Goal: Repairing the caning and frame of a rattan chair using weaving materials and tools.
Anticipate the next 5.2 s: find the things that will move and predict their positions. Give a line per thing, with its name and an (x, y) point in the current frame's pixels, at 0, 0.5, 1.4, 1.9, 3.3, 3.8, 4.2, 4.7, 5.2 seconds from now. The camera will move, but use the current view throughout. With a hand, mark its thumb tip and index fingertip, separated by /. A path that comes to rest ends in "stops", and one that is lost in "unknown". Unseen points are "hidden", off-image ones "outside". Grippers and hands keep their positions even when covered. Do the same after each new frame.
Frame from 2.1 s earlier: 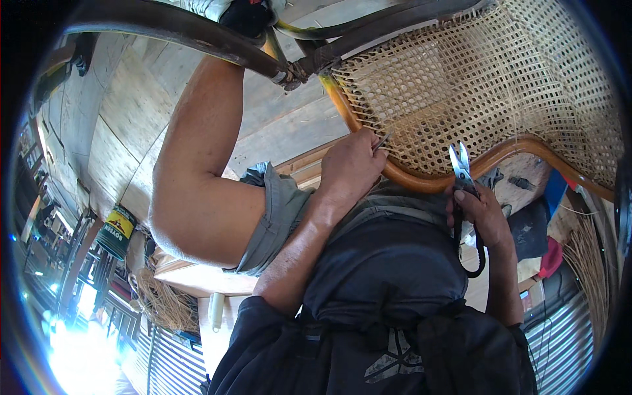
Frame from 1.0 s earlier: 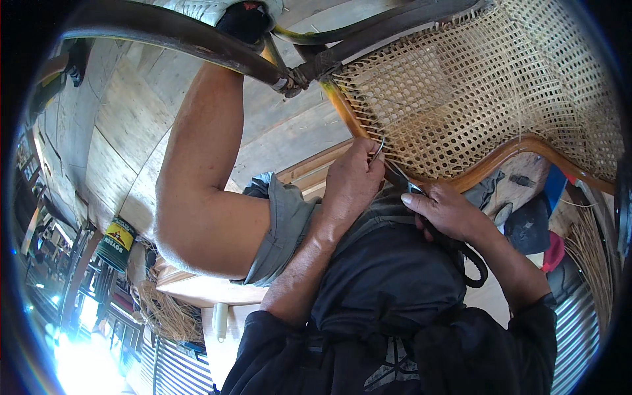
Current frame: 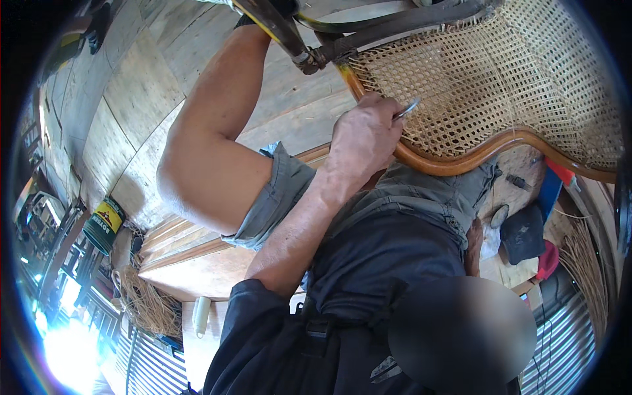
small knife with dark wrapped handle: (395, 118) (389, 107) (354, 109) (358, 92) (353, 103) (359, 113) (358, 115) (362, 103) (355, 102)
left hand: (411, 118)/(405, 113) (402, 114)/(388, 114) (375, 128)/(377, 123) (384, 117)/(384, 108) (378, 121)/(378, 116) (383, 131)/(382, 127) (383, 129)/(380, 127) (382, 128)/(383, 125) (384, 120)/(381, 117)
right hand: (475, 224)/(483, 218) (410, 125)/(406, 114) (417, 139)/(417, 130) (416, 140)/(418, 139) (413, 140)/(418, 138) (414, 139)/(417, 137) (414, 138)/(418, 137) (412, 140)/(416, 138) (409, 136)/(416, 135)

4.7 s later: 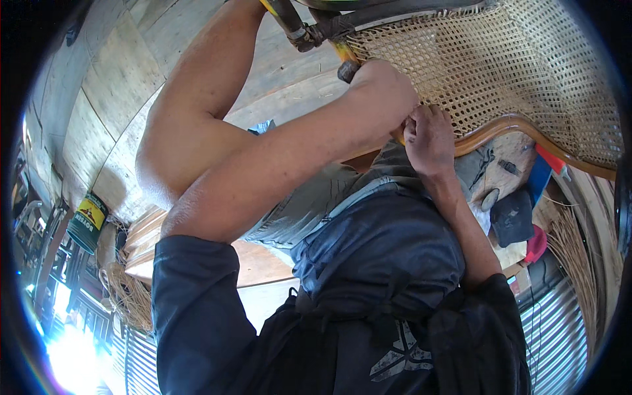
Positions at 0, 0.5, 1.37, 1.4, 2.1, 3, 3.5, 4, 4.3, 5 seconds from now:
small knife with dark wrapped handle: (363, 82) (356, 81) (345, 79) (344, 79) (384, 99) (383, 87) (377, 85) (355, 74) (427, 102) (448, 91)
left hand: (383, 108)/(384, 104) (385, 100)/(381, 97) (392, 97)/(374, 90) (392, 97)/(373, 91) (395, 104)/(388, 93) (387, 94)/(377, 92) (379, 91)/(367, 88) (380, 74)/(370, 80) (435, 89)/(426, 88) (399, 101)/(384, 99)
right hand: (411, 121)/(415, 119) (408, 117)/(415, 117) (405, 115)/(411, 113) (406, 116)/(411, 113) (415, 122)/(416, 116) (412, 112)/(414, 106) (411, 107)/(412, 104) (464, 104)/(457, 98) (444, 100)/(420, 98) (436, 124)/(439, 122)

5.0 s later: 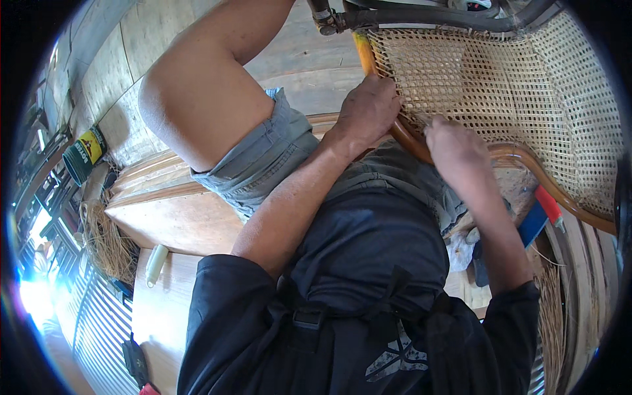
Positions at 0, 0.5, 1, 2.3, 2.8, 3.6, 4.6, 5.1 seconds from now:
small knife with dark wrapped handle: (450, 95) (466, 93) (462, 87) (430, 141) (428, 141) (344, 116) (356, 93) (372, 101)
left hand: (403, 102)/(390, 97) (399, 98)/(389, 95) (394, 98)/(389, 96) (405, 102)/(388, 102) (394, 100)/(385, 100) (360, 88)/(363, 102) (375, 91)/(368, 96) (383, 109)/(373, 105)
right hand: (435, 131)/(439, 132) (455, 87)/(451, 86) (438, 88)/(438, 78) (424, 145)/(437, 144) (425, 145)/(438, 146) (410, 153)/(412, 134) (457, 217)/(457, 214) (454, 212)/(457, 210)

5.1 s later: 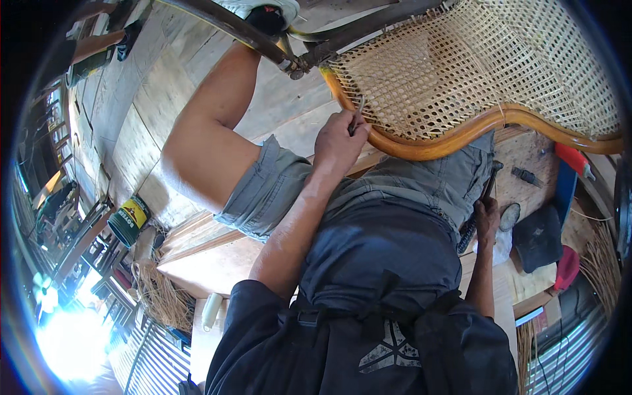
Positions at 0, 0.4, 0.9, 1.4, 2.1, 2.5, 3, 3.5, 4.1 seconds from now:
metal snips with black loop handles: hidden hidden hidden (459, 227) (487, 190) (427, 186) (422, 186) (489, 211) (476, 219)
small knife with dark wrapped handle: (354, 122) (353, 126) (359, 122) (347, 124) (368, 126) (371, 129) (372, 130) (331, 124) (348, 118)
left hand: (365, 126)/(356, 125) (366, 130)/(359, 131) (368, 127)/(358, 126) (362, 128)/(356, 127) (372, 130)/(365, 128) (375, 131)/(369, 128) (377, 132)/(370, 131) (340, 124)/(335, 112) (366, 122)/(360, 123)
right hand: (480, 202)/(484, 200) (483, 202)/(486, 201) (467, 216)/(469, 206) (458, 225)/(462, 223) (489, 164)/(480, 174) (392, 151)/(408, 182) (382, 143)/(400, 175) (497, 176)/(487, 187) (501, 174)/(501, 173)

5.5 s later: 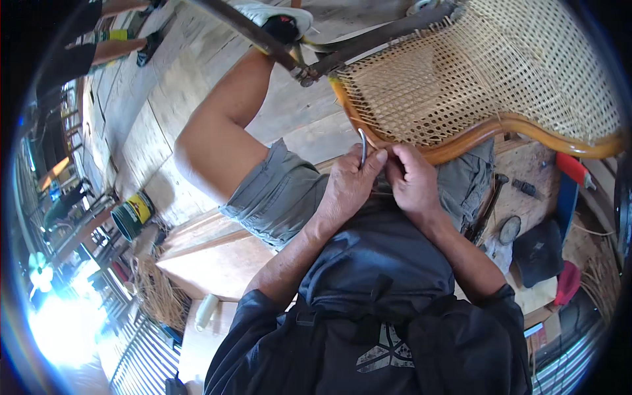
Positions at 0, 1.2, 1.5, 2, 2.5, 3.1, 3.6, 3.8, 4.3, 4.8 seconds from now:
small knife with dark wrapped handle: (362, 158) (355, 147) (359, 147) (362, 147) (362, 147) (361, 147) (340, 143) (337, 142) (341, 135) (341, 136)
short thin rattan stick: (376, 148) (369, 138) (374, 138) (378, 140) (378, 142) (379, 143) (356, 128) (351, 124) stops
left hand: (380, 155)/(380, 156) (370, 150)/(369, 152) (374, 152)/(374, 152) (376, 155)/(377, 154) (375, 155)/(374, 155) (374, 155)/(373, 157) (355, 144)/(357, 144) (351, 138)/(353, 140) (354, 133)/(357, 135) (354, 133)/(357, 134)
right hand: (389, 159)/(388, 150) (389, 134)/(384, 125) (394, 134)/(392, 116) (393, 133)/(393, 113) (393, 131)/(395, 113) (392, 132)/(395, 113) (394, 131)/(390, 124) (397, 131)/(391, 122) (395, 128)/(395, 120) (391, 129)/(391, 123)

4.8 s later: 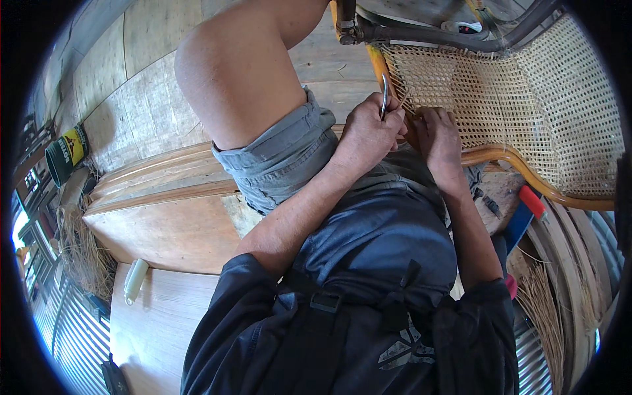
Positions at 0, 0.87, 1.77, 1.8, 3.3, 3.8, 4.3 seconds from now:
small knife with dark wrapped handle: (383, 109) (383, 107) (378, 107) (377, 107) (395, 115) (372, 141) (378, 120)
hammer with black handle: (469, 210) (469, 210) (469, 210) (469, 210) (469, 210) (464, 225) (484, 235)
left hand: (402, 111)/(399, 113) (401, 110)/(397, 112) (395, 111)/(394, 111) (395, 111)/(393, 112) (418, 109)/(410, 115) (398, 113)/(386, 120) (405, 116)/(391, 124)
right hand: (421, 120)/(422, 114) (425, 123)/(424, 114) (425, 121)/(414, 118) (425, 121)/(414, 118) (492, 197)/(492, 194) (457, 202)/(459, 201) (486, 215)/(487, 209)

